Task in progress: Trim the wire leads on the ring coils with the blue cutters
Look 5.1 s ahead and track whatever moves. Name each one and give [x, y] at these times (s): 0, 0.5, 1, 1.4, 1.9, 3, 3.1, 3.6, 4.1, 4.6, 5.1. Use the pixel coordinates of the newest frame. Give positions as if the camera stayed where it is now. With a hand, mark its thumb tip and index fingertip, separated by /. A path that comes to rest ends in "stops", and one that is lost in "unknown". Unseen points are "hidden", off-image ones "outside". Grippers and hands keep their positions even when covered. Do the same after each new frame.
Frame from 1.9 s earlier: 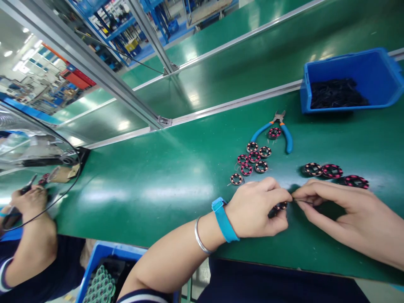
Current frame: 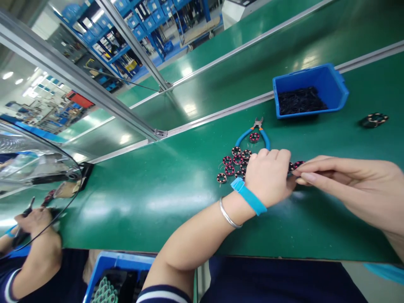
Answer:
black ring coil with copper windings: [290, 169] [263, 208] [267, 208] [268, 209] [267, 209] [266, 210] [266, 210] [264, 207] [254, 195] [244, 183] [244, 183]
black ring coil with pink windings: [299, 165] [299, 165] [299, 165] [299, 165] [299, 165] [299, 165] [299, 165] [299, 165] [299, 165] [280, 190] [265, 210]
left hand: [290, 175]/[283, 166] [272, 214]/[266, 205] [275, 215]/[266, 208] [276, 215]/[266, 208] [276, 215]/[266, 208] [271, 215]/[267, 209] [271, 215]/[266, 209] [270, 214]/[270, 199] [265, 203]/[262, 190] [294, 184]/[294, 184] [279, 215]/[265, 207]

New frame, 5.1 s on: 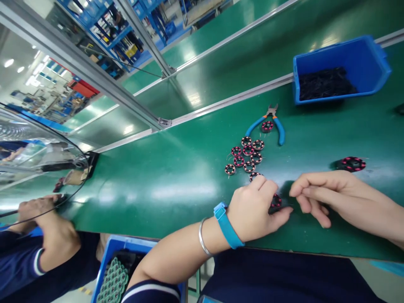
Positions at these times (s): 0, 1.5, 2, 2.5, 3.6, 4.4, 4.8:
black ring coil with pink windings: [275, 203] [283, 197] [282, 197] [281, 199] [281, 200] [281, 200] [269, 184]
left hand: [289, 208]/[274, 199] [302, 206]/[283, 200] [300, 205]/[283, 200] [300, 210]/[288, 190] [292, 210]/[285, 187] [286, 208]/[284, 189] [264, 181]/[269, 181]

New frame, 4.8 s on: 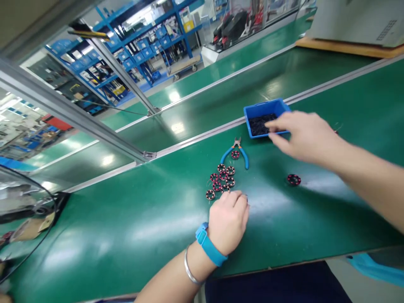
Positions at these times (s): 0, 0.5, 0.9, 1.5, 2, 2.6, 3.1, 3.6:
black ring coil with pink windings: [244, 206] [233, 191] stops
black ring coil with pink windings: [294, 180] [293, 181] [258, 215] [257, 212] [257, 212] [258, 214] [260, 214] [262, 217]
left hand: [241, 203]/[245, 202] [299, 190]/[291, 176] [267, 221]/[262, 213] [266, 220]/[261, 211] [267, 220]/[261, 212] [270, 222]/[262, 206] [268, 224]/[264, 205] [273, 226]/[264, 204]
right hand: [264, 136]/[258, 133] [247, 122]/[249, 113] [269, 187]/[271, 193] [261, 204]/[260, 210] [258, 201]/[260, 207] [265, 205]/[259, 204] [263, 204]/[265, 213] [266, 196]/[258, 199]

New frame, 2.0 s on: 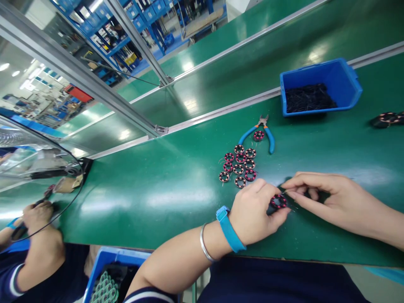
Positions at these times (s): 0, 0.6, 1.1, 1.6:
left hand: [285, 210]/[280, 200] [289, 213]/[283, 195] [287, 214]/[284, 194] [291, 217]/[285, 193]
right hand: [283, 190]/[281, 196] [290, 195]/[280, 192] [287, 194]/[287, 203] [292, 186]/[279, 187]

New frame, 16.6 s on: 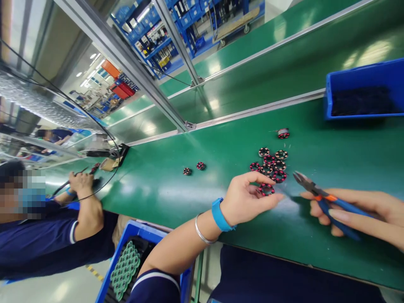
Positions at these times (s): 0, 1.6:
blue-handled cutters: [323, 199] [336, 183]
black ring coil with pink windings: [266, 189] [291, 218]
left hand: [303, 208]/[272, 189] [334, 255]/[287, 185]
right hand: [324, 211]/[310, 208] [311, 194]/[307, 191]

